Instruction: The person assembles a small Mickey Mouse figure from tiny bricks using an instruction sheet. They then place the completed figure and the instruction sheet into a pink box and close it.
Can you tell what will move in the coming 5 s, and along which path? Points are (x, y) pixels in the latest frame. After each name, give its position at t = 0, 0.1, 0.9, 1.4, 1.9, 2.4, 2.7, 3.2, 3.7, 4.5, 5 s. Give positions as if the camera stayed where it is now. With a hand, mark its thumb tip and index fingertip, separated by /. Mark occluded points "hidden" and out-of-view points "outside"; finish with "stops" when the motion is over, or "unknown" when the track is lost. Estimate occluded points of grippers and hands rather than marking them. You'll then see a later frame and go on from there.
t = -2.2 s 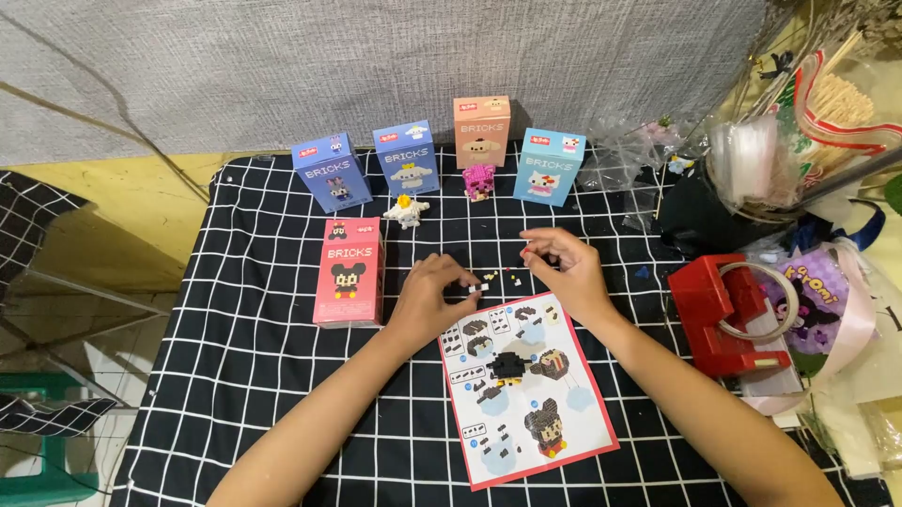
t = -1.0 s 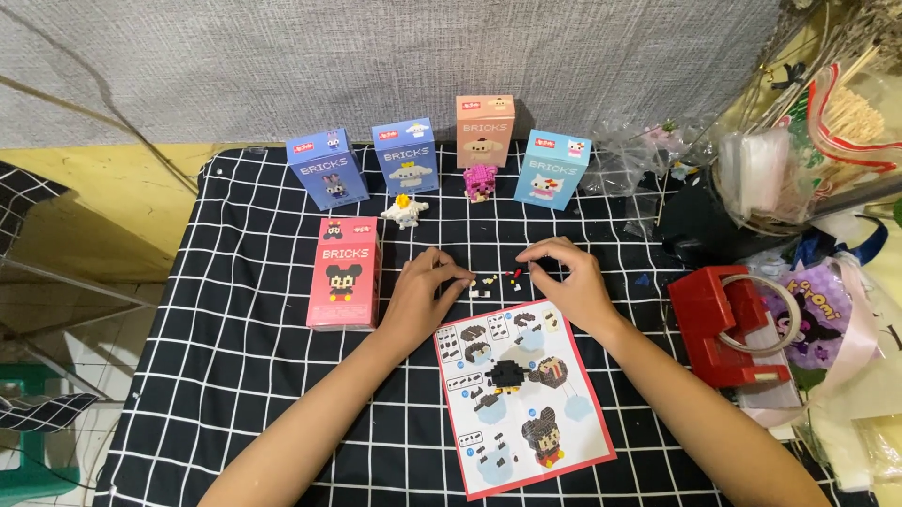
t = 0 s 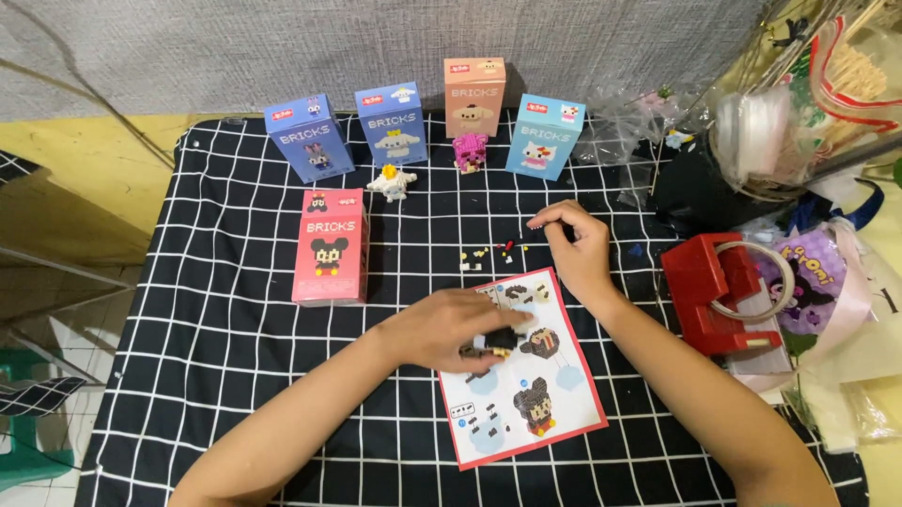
Mickey Mouse brick figure: (498, 341) (489, 327) (486, 327) (581, 232) (568, 250) (553, 257) (550, 255) (549, 254) (547, 253) (507, 293) (510, 292)
pink Mickey bricks box: (331, 246) (331, 246) (331, 246) (331, 246) (331, 246) (331, 246) (332, 243) (336, 244) (368, 234) (401, 256) (456, 326)
left hand: (502, 356)/(529, 318) (501, 346)/(519, 295) (489, 348)/(483, 304) (445, 314)/(439, 306) (439, 316)/(425, 302) (270, 211)/(283, 208) (343, 290)/(289, 205) (346, 298)/(298, 211) (389, 295)/(331, 200) (389, 283)/(368, 241) (416, 333)/(417, 284)
right hand: (550, 222)/(529, 226) (551, 225)/(529, 229) (500, 359)/(491, 290) (565, 258)/(602, 214) (557, 276)/(593, 226) (546, 285)/(574, 229) (544, 285)/(570, 228) (544, 285)/(572, 228) (543, 285)/(570, 228) (514, 320)/(509, 286) (516, 320)/(520, 292)

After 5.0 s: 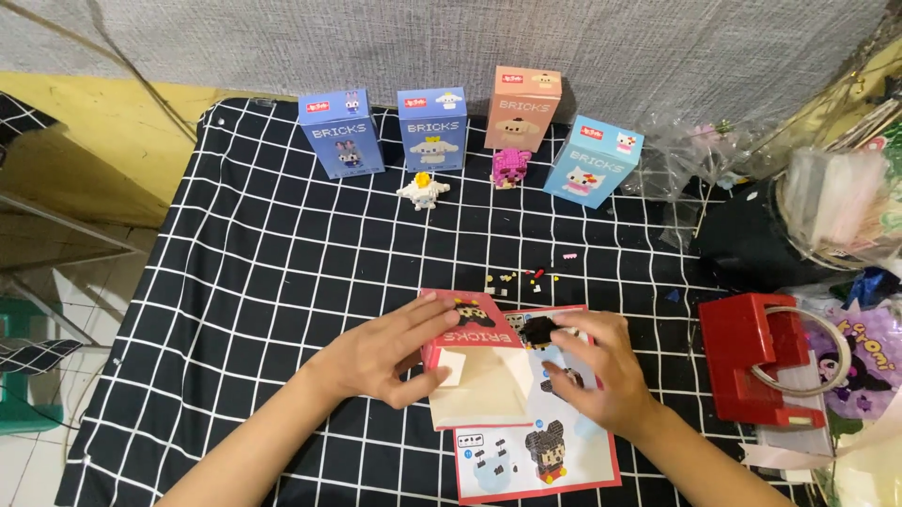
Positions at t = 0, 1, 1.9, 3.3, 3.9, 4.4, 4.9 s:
Mickey Mouse brick figure: (537, 331) (537, 331) (537, 331) (543, 332) (561, 326) (592, 314) (587, 313)
pink Mickey bricks box: (475, 355) (521, 413) (522, 416) (394, 249) (400, 259) (405, 268) (406, 268)
left hand: (438, 367)/(448, 318) (480, 440)/(490, 436) (491, 443)/(496, 414) (349, 239)/(334, 209) (364, 240)/(349, 211) (371, 242)/(359, 215) (373, 243)/(360, 214)
right hand: (544, 363)/(556, 338) (548, 443)/(543, 404) (541, 447)/(562, 418) (546, 356)/(561, 288) (564, 340)/(564, 294) (606, 319)/(584, 282) (605, 320)/(583, 286)

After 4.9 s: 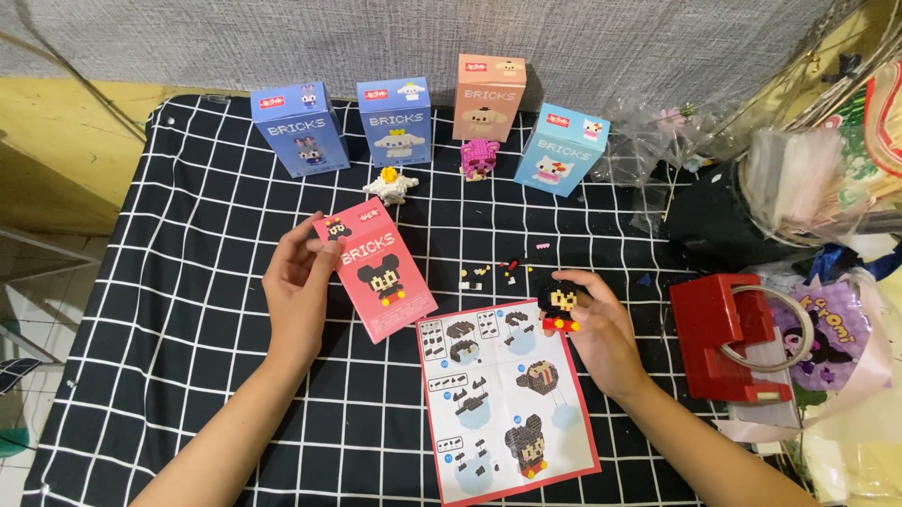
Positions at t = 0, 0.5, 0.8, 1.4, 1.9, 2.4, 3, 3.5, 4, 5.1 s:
Mickey Mouse brick figure: (560, 303) (550, 301) (538, 306) (537, 307) (547, 295) (566, 296) (587, 342) (577, 356) (622, 308) (569, 340)
red-bordered instruction sheet: (506, 399) (506, 399) (506, 399) (506, 399) (506, 399) (506, 399) (517, 402) (522, 412) (548, 420) (522, 364)
left hand: (336, 245)/(321, 214) (337, 244)/(323, 215) (338, 245)/(323, 215) (333, 245)/(310, 211) (361, 252)/(332, 214) (454, 404)/(453, 388) (463, 457)/(480, 449) outside outside/(647, 498) (456, 410)/(466, 378)
right hand: (576, 310)/(554, 276) (566, 309)/(551, 276) (553, 316)/(540, 281) (554, 317)/(544, 281) (566, 302)/(558, 277) (584, 301)/(575, 276) (599, 348)/(580, 308) (572, 389)/(560, 329) (609, 327)/(622, 280) (558, 371)/(577, 304)

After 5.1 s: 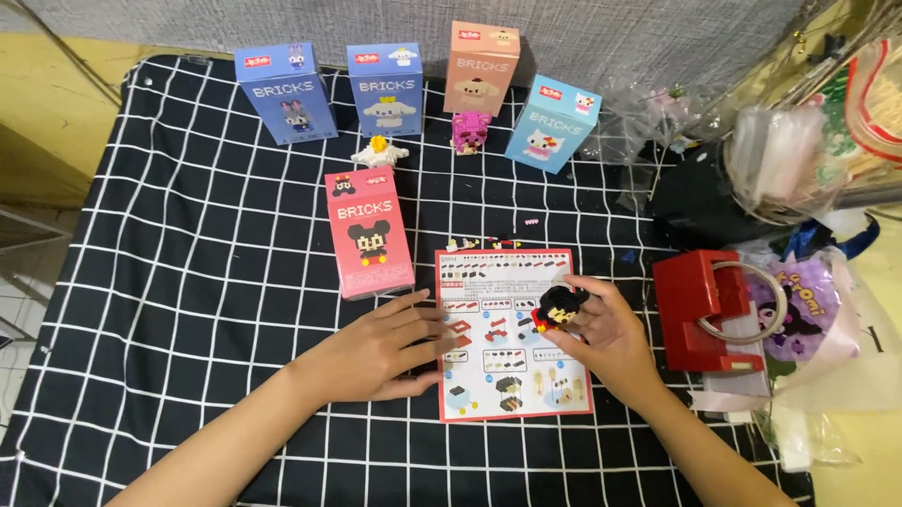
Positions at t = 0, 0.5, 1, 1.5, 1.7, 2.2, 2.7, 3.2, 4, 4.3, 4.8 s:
Mickey Mouse brick figure: (558, 310) (546, 308) (571, 285) (569, 292) (573, 288) (586, 297) (587, 296) (593, 309) (598, 316) (595, 317) (605, 318)
red-bordered instruction sheet: (512, 334) (507, 329) (507, 329) (503, 328) (502, 329) (505, 330) (507, 329) (517, 322) (495, 309) stops
left hand: (446, 377)/(457, 346) (438, 365)/(431, 350) (435, 360)/(431, 345) (447, 388)/(456, 307) (442, 383)/(456, 303) (442, 382)/(456, 311) (441, 383)/(457, 311) (442, 350)/(440, 266) (432, 334)/(443, 279) (432, 339)/(434, 270) (426, 331)/(429, 262)
right hand: (546, 342)/(566, 277) (543, 338)/(555, 282) (567, 316)/(593, 261) (562, 325)/(586, 272) (567, 324)/(589, 268) (591, 328)/(589, 274) (588, 334)/(591, 274) (585, 351)/(605, 286) (592, 351)/(612, 289) (595, 355)/(613, 289) (603, 354)/(626, 288)

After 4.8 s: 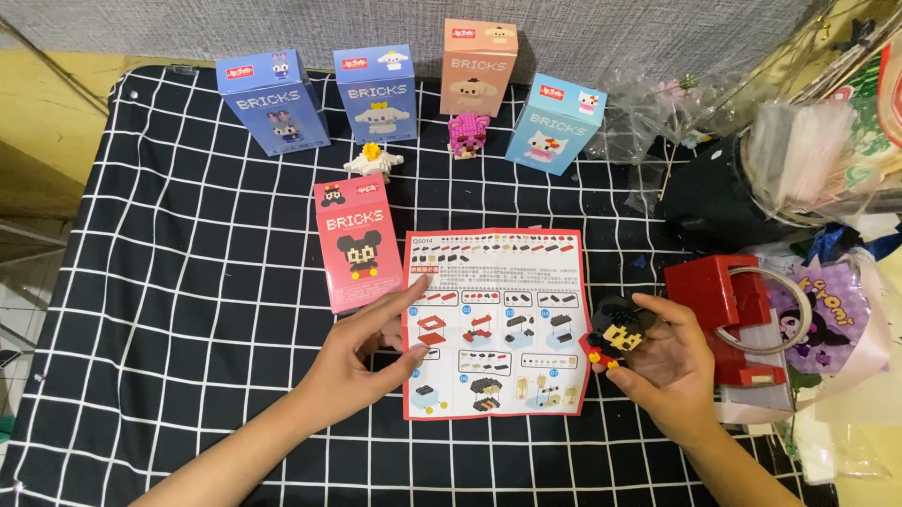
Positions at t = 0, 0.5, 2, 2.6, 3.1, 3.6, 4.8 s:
Mickey Mouse brick figure: (616, 332) (608, 337) (495, 373) (516, 335) (542, 299) (577, 261) (618, 240)
red-bordered instruction sheet: (495, 323) (490, 319) (513, 341) (524, 300) (510, 283) stops
left hand: (424, 354)/(426, 280) (422, 350)/(421, 274) (438, 311)/(515, 314) (459, 341)/(469, 297) (442, 323)/(451, 284) (444, 324)/(454, 285) (450, 323)/(461, 284)
right hand: (614, 371)/(637, 300) (609, 376)/(626, 301) (497, 418)/(495, 326) (527, 370)/(515, 288) (553, 332)/(547, 265) (584, 301)/(590, 229) (620, 282)/(637, 210)

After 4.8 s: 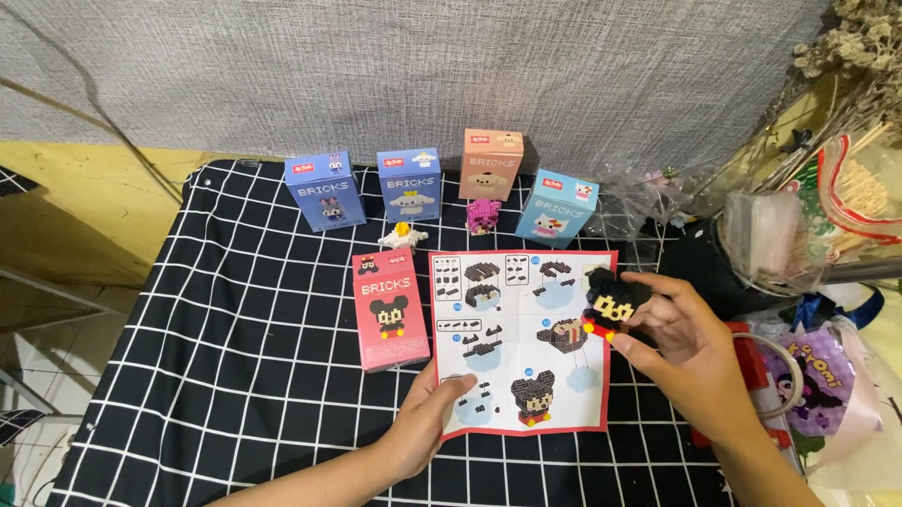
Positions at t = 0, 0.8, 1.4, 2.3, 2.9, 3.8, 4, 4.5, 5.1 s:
Mickey Mouse brick figure: (613, 304) (640, 300) (635, 301) (633, 306) (613, 337) (561, 433) (554, 440) (548, 444) (555, 442)
red-bordered instruction sheet: (521, 344) (521, 344) (519, 343) (517, 340) (514, 338) (535, 380) (539, 383) (536, 386) (543, 389)
left hand: (470, 379)/(478, 344) (465, 377)/(476, 343) (465, 375)/(474, 343) (448, 362)/(463, 342) (446, 357)/(461, 343) (496, 402)/(501, 354) (501, 408)/(507, 361) (503, 407)/(510, 364) (509, 414)/(522, 371)
right hand: (617, 340)/(627, 279) (646, 332)/(659, 264) (645, 334)/(659, 269) (646, 339)/(656, 277) (630, 368)/(628, 303) (588, 453)/(548, 409) (581, 458)/(537, 425) (565, 467)/(544, 445) (576, 472)/(547, 442)

